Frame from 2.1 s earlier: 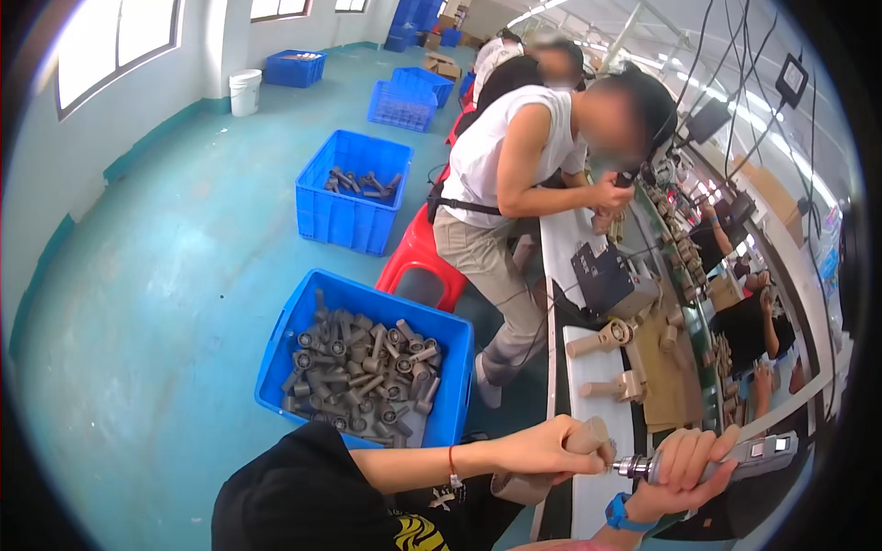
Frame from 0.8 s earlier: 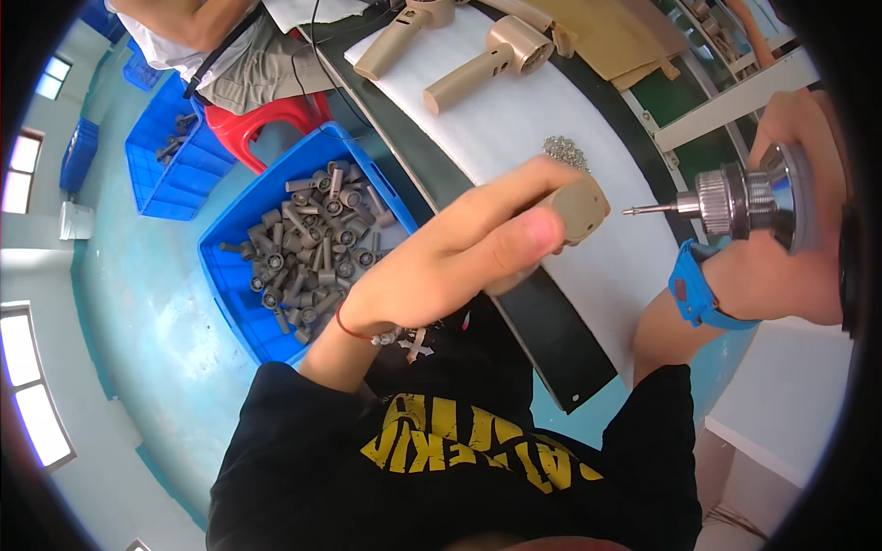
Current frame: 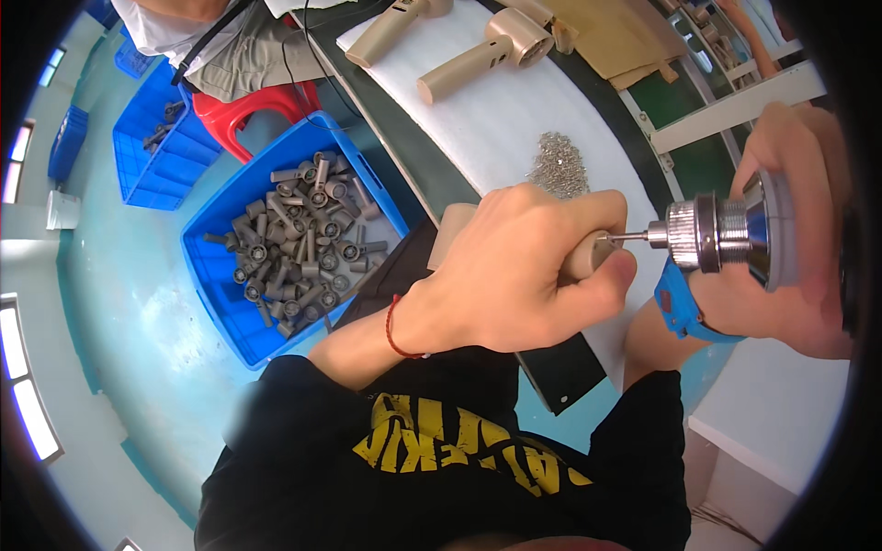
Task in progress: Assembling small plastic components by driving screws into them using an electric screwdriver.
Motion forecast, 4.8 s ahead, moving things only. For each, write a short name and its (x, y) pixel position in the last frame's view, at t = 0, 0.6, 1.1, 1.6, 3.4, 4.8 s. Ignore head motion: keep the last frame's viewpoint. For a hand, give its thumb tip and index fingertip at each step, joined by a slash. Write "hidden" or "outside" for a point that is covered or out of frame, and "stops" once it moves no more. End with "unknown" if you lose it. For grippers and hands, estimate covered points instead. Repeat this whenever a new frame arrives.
grey electric screwdriver: (779, 230) (774, 236) (790, 236) (649, 51) (737, 205) (744, 263)
beige handheld fan: (537, 248) (529, 244) (521, 250) (398, 239) (472, 221) (485, 258)
left hand: (604, 265)/(597, 254) (606, 260)/(596, 246) (622, 268)/(597, 257) (484, 242)/(451, 247) (566, 248)/(564, 224) (551, 269)/(553, 256)
right hand: (827, 240)/(793, 204) (841, 222)/(786, 162) unknown

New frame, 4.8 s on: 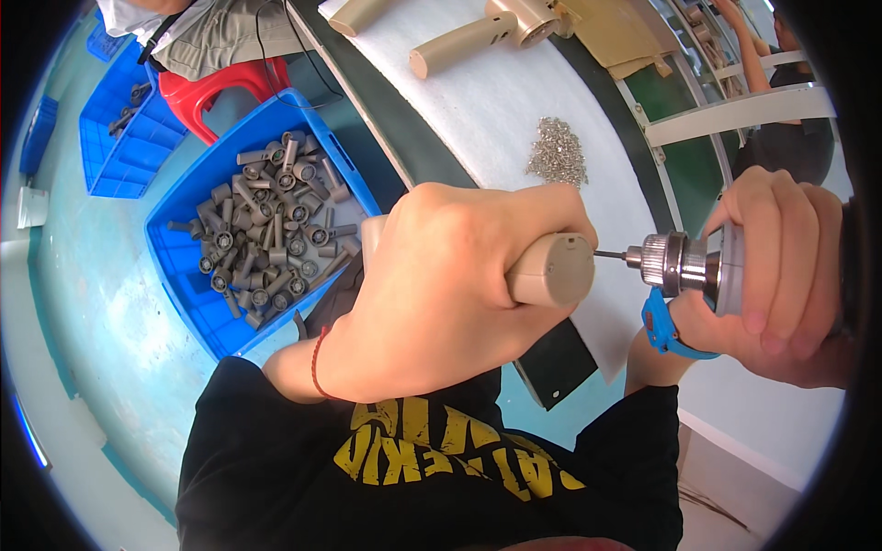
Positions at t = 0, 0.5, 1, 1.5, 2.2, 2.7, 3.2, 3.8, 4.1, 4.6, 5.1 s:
grey electric screwdriver: (751, 270) (758, 281) (770, 299) (753, 293) hidden hidden hidden hidden hidden hidden (754, 65)
beige handheld fan: (503, 262) (506, 269) (492, 266) (497, 278) (497, 280) (494, 200) outside outside stops
beige handheld fan: (485, 32) (485, 32) (485, 32) (485, 32) (485, 32) (485, 32) (485, 32) (485, 32) (501, 28) (474, 58) (418, 69)
left hand: (561, 268)/(565, 255) (571, 286)/(571, 263) (572, 299)/(535, 281) (585, 318)/(554, 298) (601, 300)/(573, 278) (603, 219)/(583, 199) outside outside (518, 48)/(529, 1) (437, 122)/(420, 61) outside/(442, 21)
right hand: (705, 291)/(735, 237) (635, 291)/(671, 200) (626, 321)/(657, 193) (729, 286)/(676, 134) unknown

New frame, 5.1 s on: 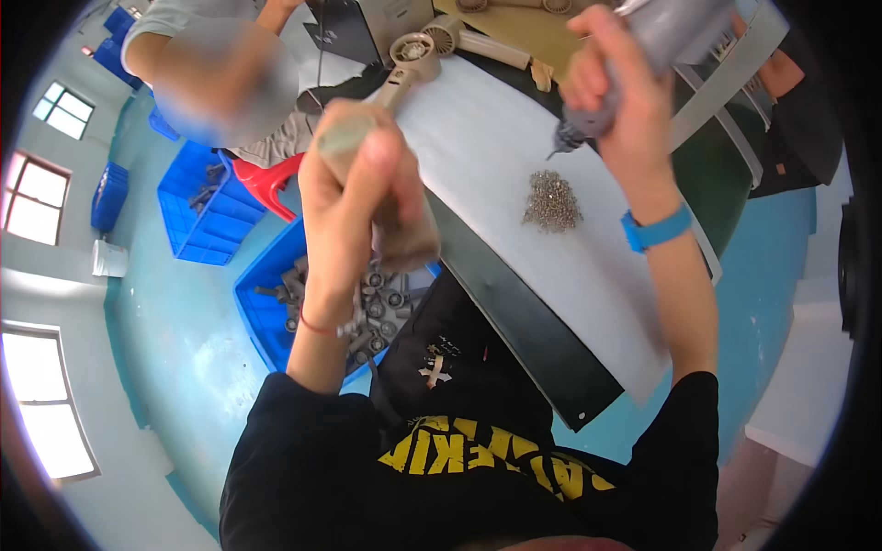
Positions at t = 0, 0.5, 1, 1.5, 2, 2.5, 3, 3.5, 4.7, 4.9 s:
grey electric screwdriver: (641, 58) (583, 78) (601, 81) (639, 62) (747, 81) (739, 111) (725, 122) (712, 124) (704, 131) (714, 125)
beige handheld fan: (379, 193) (417, 271) (458, 248) (452, 200) (467, 221) (485, 210) (483, 218) (482, 221) (500, 221) (507, 215)
left hand: (380, 138)/(400, 149) (454, 265)/(446, 280) (509, 244)/(498, 243) (521, 195)/(516, 178) (540, 207)/(536, 200) (551, 208)/(544, 187) (545, 208)/(539, 199) (544, 203)/(534, 194) (560, 217)/(553, 213) (552, 223)/(554, 196)
right hand: (695, 81)/(653, 72) (545, 65)/(538, 79) (564, 60)/(553, 71) (689, 10)/(643, 9) (744, 30)/(680, 32) unknown

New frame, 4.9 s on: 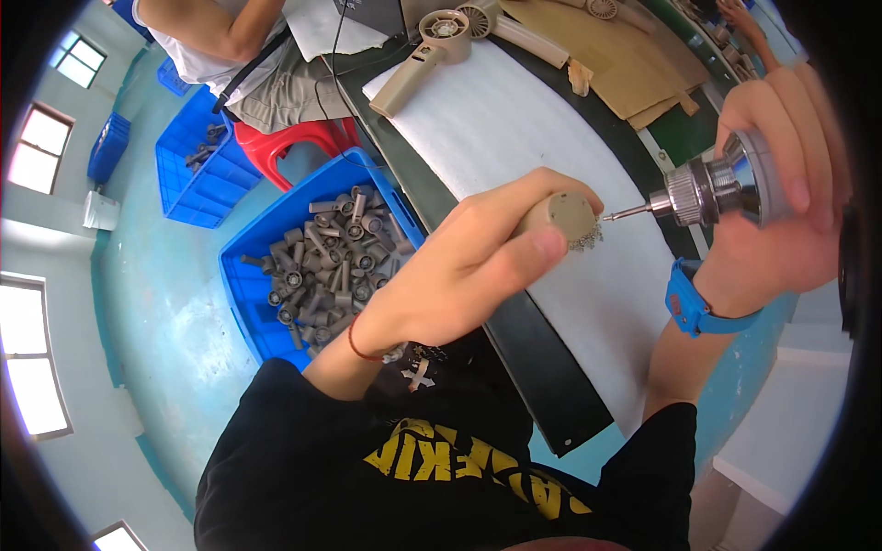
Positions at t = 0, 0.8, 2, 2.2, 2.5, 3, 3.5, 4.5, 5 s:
grey electric screwdriver: (772, 176) (770, 172) (755, 203) (747, 209) (758, 212) (763, 165) (764, 213) (671, 85) (765, 175)
beige handheld fan: (540, 234) (532, 247) (521, 254) (525, 252) (525, 255) (518, 245) (519, 257) (426, 218) (439, 231)
left hand: (590, 252)/(587, 214) (610, 297)/(573, 221) (596, 260)/(606, 246) (606, 260)/(582, 261) (604, 264)/(601, 254) (611, 261)/(594, 261) (610, 272)/(595, 258) (500, 223)/(500, 194) (559, 241)/(559, 221)

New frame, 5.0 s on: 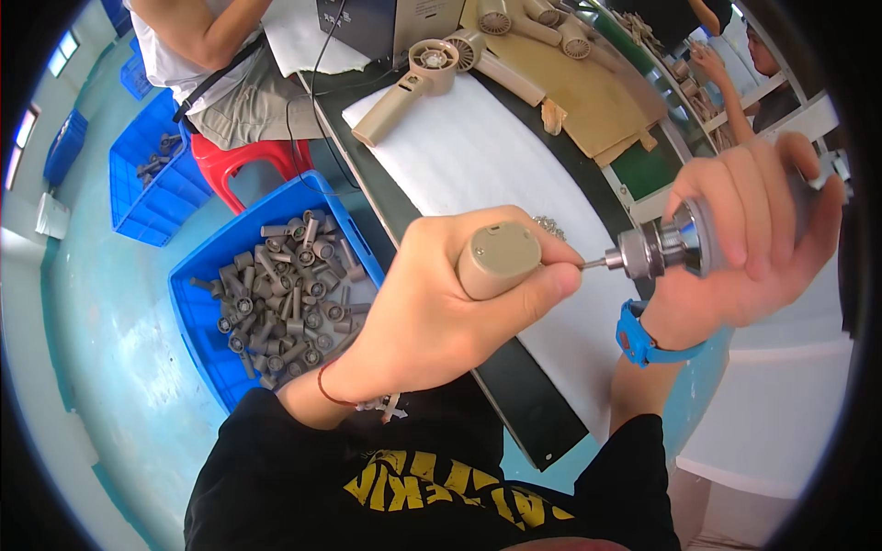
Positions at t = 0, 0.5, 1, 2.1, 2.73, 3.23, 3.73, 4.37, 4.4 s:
grey electric screwdriver: (737, 227) (741, 259) (711, 281) (810, 207) (802, 205) (806, 205) (629, 124) (625, 161) (626, 160)
beige handheld fan: (475, 273) (463, 287) (473, 311) (546, 72) (547, 14) (539, 16) hidden hidden hidden
beige handheld fan: (586, 45) (586, 45) (586, 45) (586, 45) (586, 45) (586, 63) (442, 132) (424, 284) (429, 279)
left hand: (567, 280)/(564, 261) (537, 277)/(523, 278) (551, 321)/(532, 309) (571, 113)/(585, 100) (542, 51)/(551, 22) (575, 74)/(567, 58) (448, 139)/(429, 136) (471, 303)/(471, 291) (474, 299)/(477, 286)
right hand: (827, 184)/(809, 183) (821, 243)/(801, 232) (806, 241)/(773, 239) unknown

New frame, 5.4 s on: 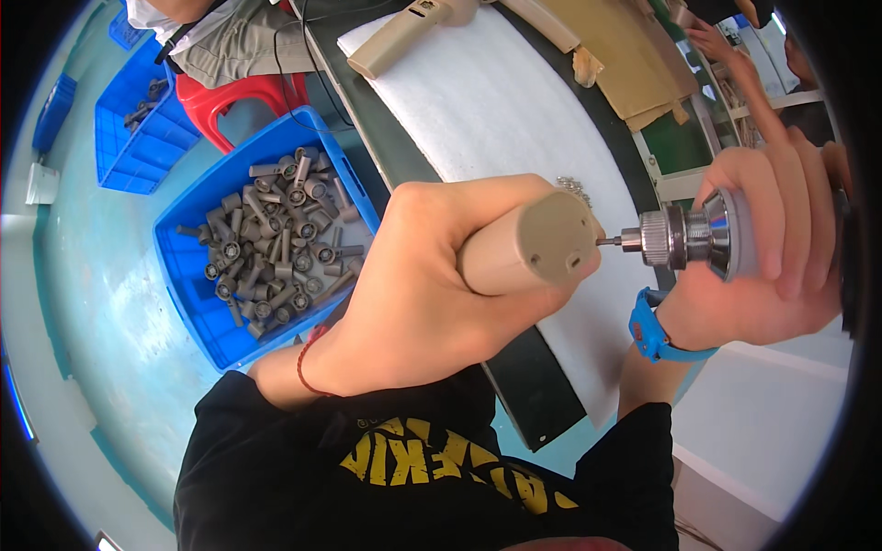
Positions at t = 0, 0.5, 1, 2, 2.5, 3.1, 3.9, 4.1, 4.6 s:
grey electric screwdriver: (765, 231) (770, 249) (762, 254) hidden hidden (785, 332) (741, 168) (670, 95) (675, 103)
beige handheld fan: (503, 255) (503, 263) (521, 279) (579, 253) (557, 303) (554, 302) (433, 285) (366, 276) (399, 274)
left hand: (573, 272)/(582, 243) (563, 266)/(572, 248) (569, 278)/(575, 263) (648, 298)/(603, 233) (618, 340)/(592, 328) (629, 339)/(601, 325) (491, 290)/(464, 305) (414, 274)/(396, 291) (466, 281)/(437, 285)
right hand: (803, 167)/(773, 164) (819, 229)/(783, 225) (770, 194)/(746, 207) unknown

